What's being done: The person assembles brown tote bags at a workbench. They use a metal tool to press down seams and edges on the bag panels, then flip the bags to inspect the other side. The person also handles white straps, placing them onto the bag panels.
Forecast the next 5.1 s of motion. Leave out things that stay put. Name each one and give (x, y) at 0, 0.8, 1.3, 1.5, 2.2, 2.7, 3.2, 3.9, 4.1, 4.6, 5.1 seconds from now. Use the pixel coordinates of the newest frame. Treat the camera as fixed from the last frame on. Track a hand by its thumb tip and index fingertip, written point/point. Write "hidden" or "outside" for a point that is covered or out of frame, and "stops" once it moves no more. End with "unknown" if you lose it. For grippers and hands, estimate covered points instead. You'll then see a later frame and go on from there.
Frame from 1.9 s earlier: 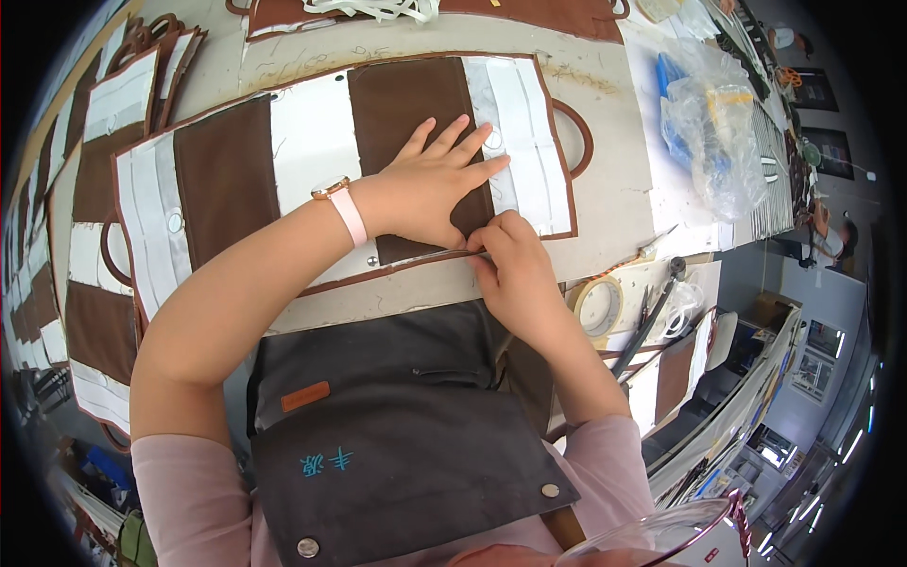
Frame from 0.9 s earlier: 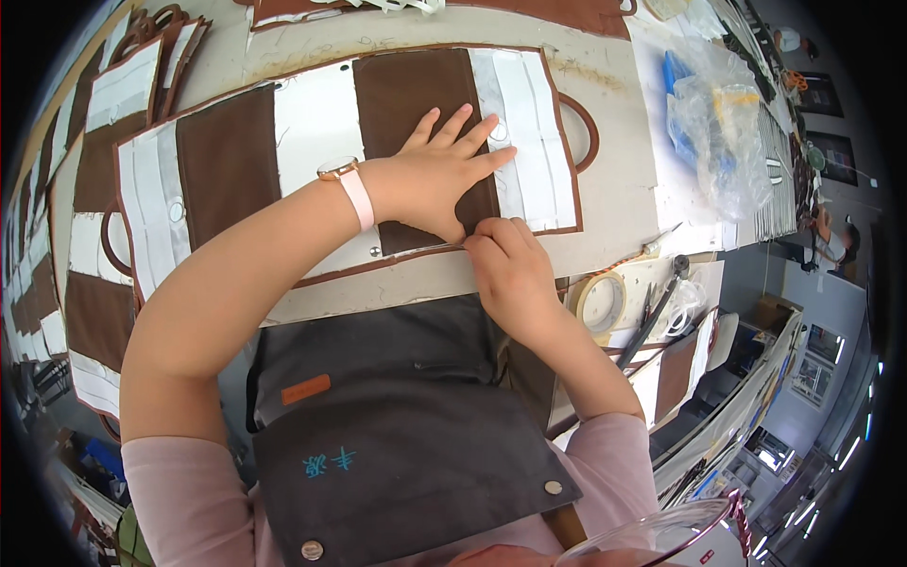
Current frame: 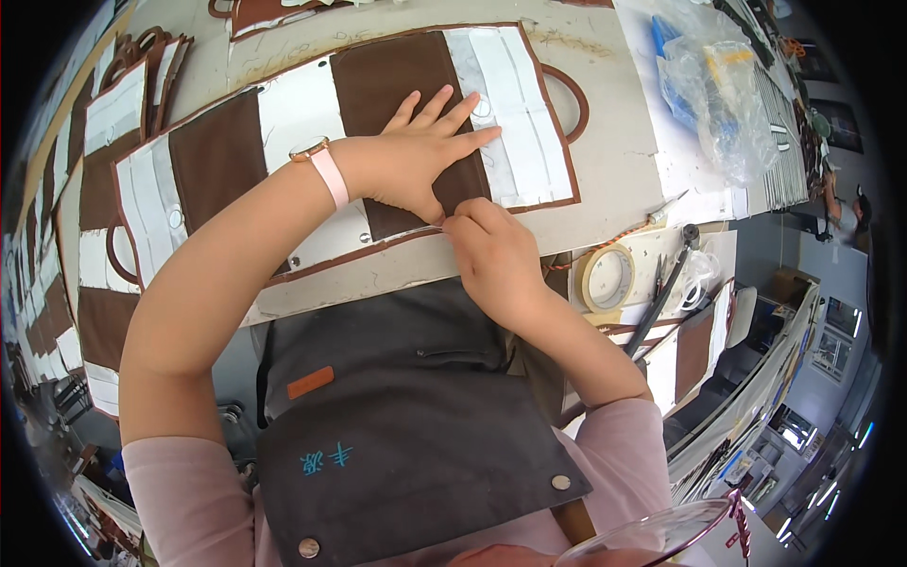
left hand: (424, 215)/(496, 130) (419, 213)/(492, 133) (419, 214)/(494, 136) (417, 214)/(494, 135) (411, 212)/(494, 137) (411, 211)/(493, 137) (409, 204)/(473, 142) (393, 260)/(420, 238) (395, 265)/(425, 242) (394, 264)/(424, 238) (405, 237)/(442, 224)

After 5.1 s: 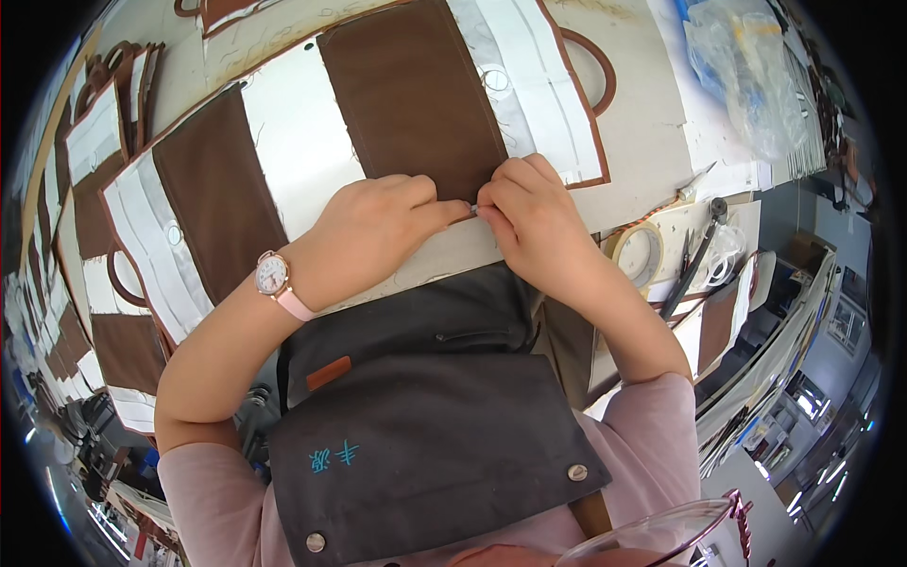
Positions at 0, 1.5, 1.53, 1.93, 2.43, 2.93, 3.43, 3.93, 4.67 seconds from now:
brown tote bag panel with brown and white lining: (308, 145) (308, 153) (308, 151) (310, 150) (308, 149) (306, 143) (314, 149) (352, 90) (383, 190)
left hand: (423, 226)/(462, 210) (461, 211)/(460, 209) (461, 210)/(460, 208) (461, 210)/(458, 211) (415, 223)/(433, 211) (351, 271)/(384, 236) (231, 315)/(249, 267) (178, 288)/(178, 253) (180, 195)/(181, 166)
right hand: (488, 211)/(486, 206) (504, 194)/(504, 189) (505, 193)/(505, 187) (526, 221)/(513, 202) (490, 197)/(506, 193) (558, 181)/(552, 151) (599, 116)/(576, 83) (735, 99)/(746, 57) (601, 111)/(613, 79)

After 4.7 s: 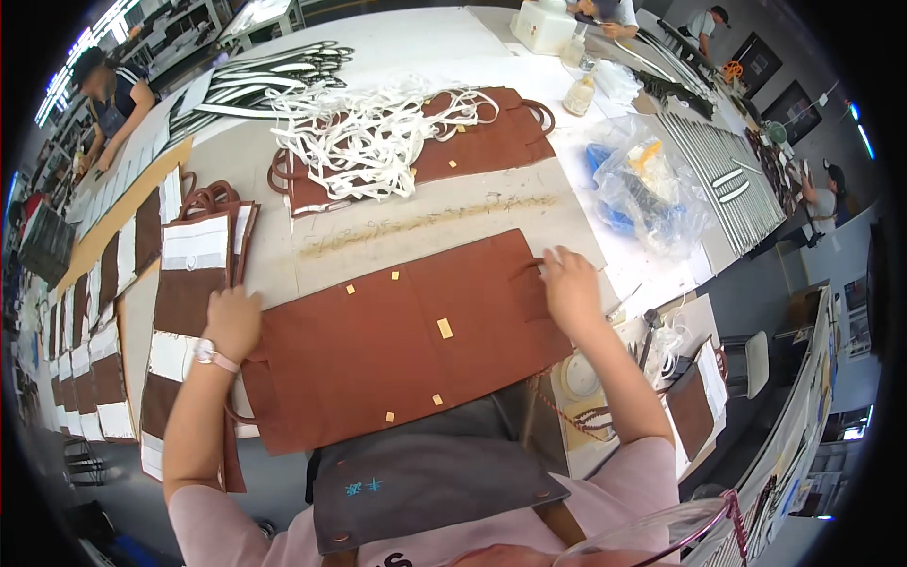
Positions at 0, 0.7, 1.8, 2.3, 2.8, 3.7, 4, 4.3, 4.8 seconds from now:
brown tote bag panel with brown and white lining: (404, 344) (400, 338) (404, 341) (403, 345) (389, 351) (369, 298) (366, 297) stops
left hand: (259, 320)/(262, 301) (427, 325)/(431, 288) (261, 319)/(253, 323) (255, 319)/(249, 323) (229, 322)/(223, 327) (270, 392)/(271, 380) (376, 344)/(397, 333) (421, 338)/(439, 326) (424, 337)/(446, 320)
right hand: (544, 279)/(549, 253) (440, 302)/(452, 262) (575, 281)/(569, 268) (586, 284)/(580, 268) (599, 287)/(588, 269) (558, 284)/(552, 261) (476, 343)/(468, 333) (463, 355)/(455, 343) (456, 356)/(447, 341)

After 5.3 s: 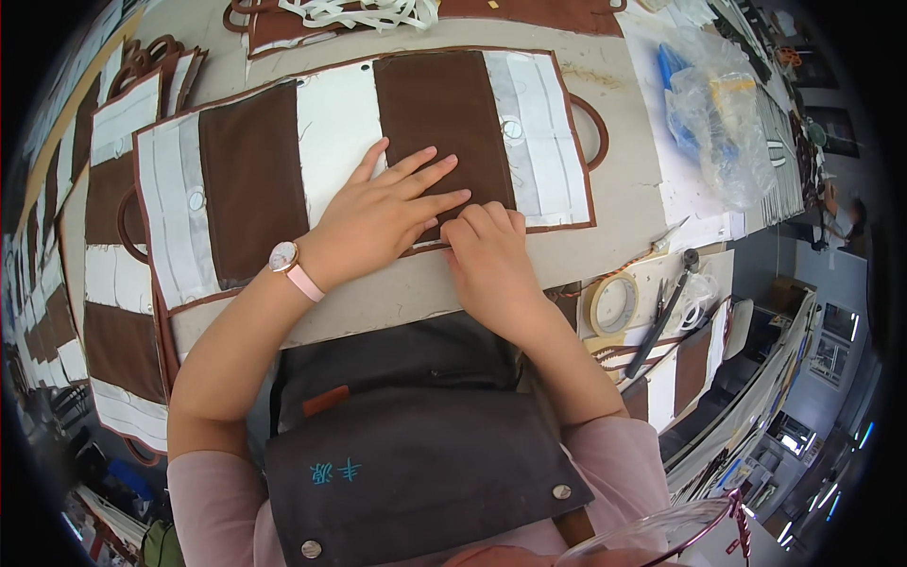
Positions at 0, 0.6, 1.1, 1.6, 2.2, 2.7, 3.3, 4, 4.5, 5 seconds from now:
right hand: (457, 250)/(450, 242) (440, 261)/(435, 251) (496, 232)/(482, 221) (457, 250)/(453, 240) (445, 257)/(441, 243) (479, 252)/(479, 245) (481, 247)/(480, 237) (487, 252)/(471, 236) (496, 256)/(490, 244) (478, 270)/(477, 258)

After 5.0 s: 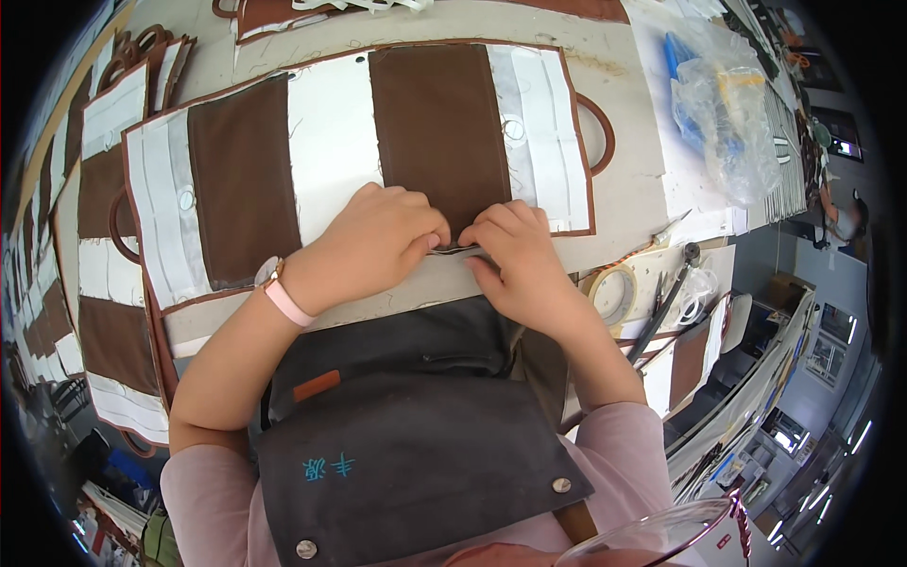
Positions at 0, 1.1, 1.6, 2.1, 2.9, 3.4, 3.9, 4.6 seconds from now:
left hand: (429, 247)/(432, 242) (450, 130)/(441, 64) (452, 156)/(465, 98) (437, 228)/(493, 164) (427, 257)/(437, 250) (432, 237)/(429, 234) (435, 244)/(437, 240) (423, 263)/(436, 253)
right hand: (473, 260)/(471, 247) (465, 260)/(460, 253) (480, 262)/(475, 251) (469, 252)/(461, 248) (473, 238)/(479, 238) (483, 252)/(483, 242) (474, 242)/(474, 239) (461, 242)/(471, 240)

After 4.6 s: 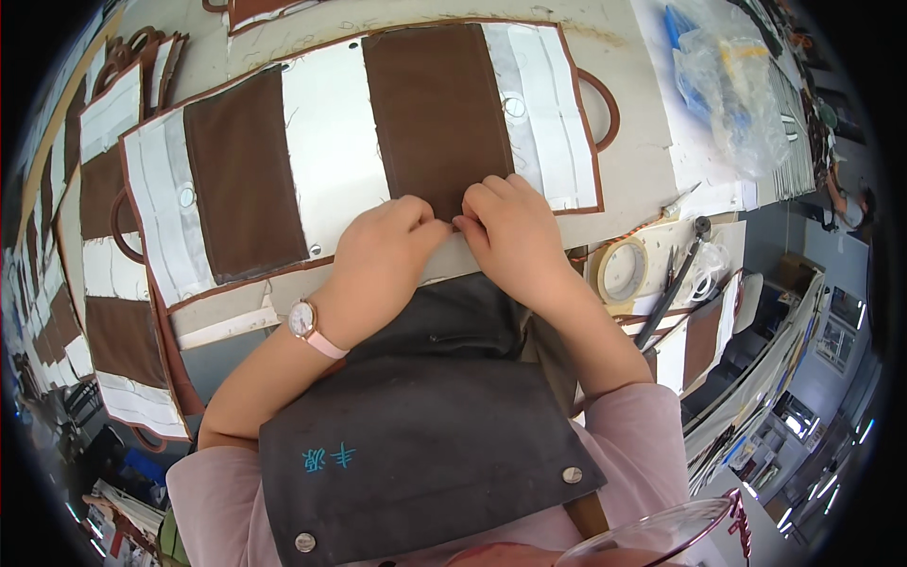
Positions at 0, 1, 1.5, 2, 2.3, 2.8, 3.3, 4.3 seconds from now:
brown tote bag panel with brown and white lining: (335, 145) (336, 151) (336, 150) (337, 148) (340, 148) (340, 148) (338, 146) (356, 165)
left hand: (427, 240)/(440, 229) (425, 277)/(443, 233) (407, 283)/(425, 237) (241, 291)/(233, 245) (233, 285)/(251, 237) (216, 286)/(244, 234) (170, 277)/(170, 220) (92, 281)/(103, 293)
right hand: (465, 217)/(476, 215) (502, 251)/(490, 226) (506, 252)/(494, 223) (574, 198)/(560, 154) (563, 210)/(551, 163) (490, 249)/(456, 221) (604, 198)/(568, 141) (728, 90)/(715, 102)

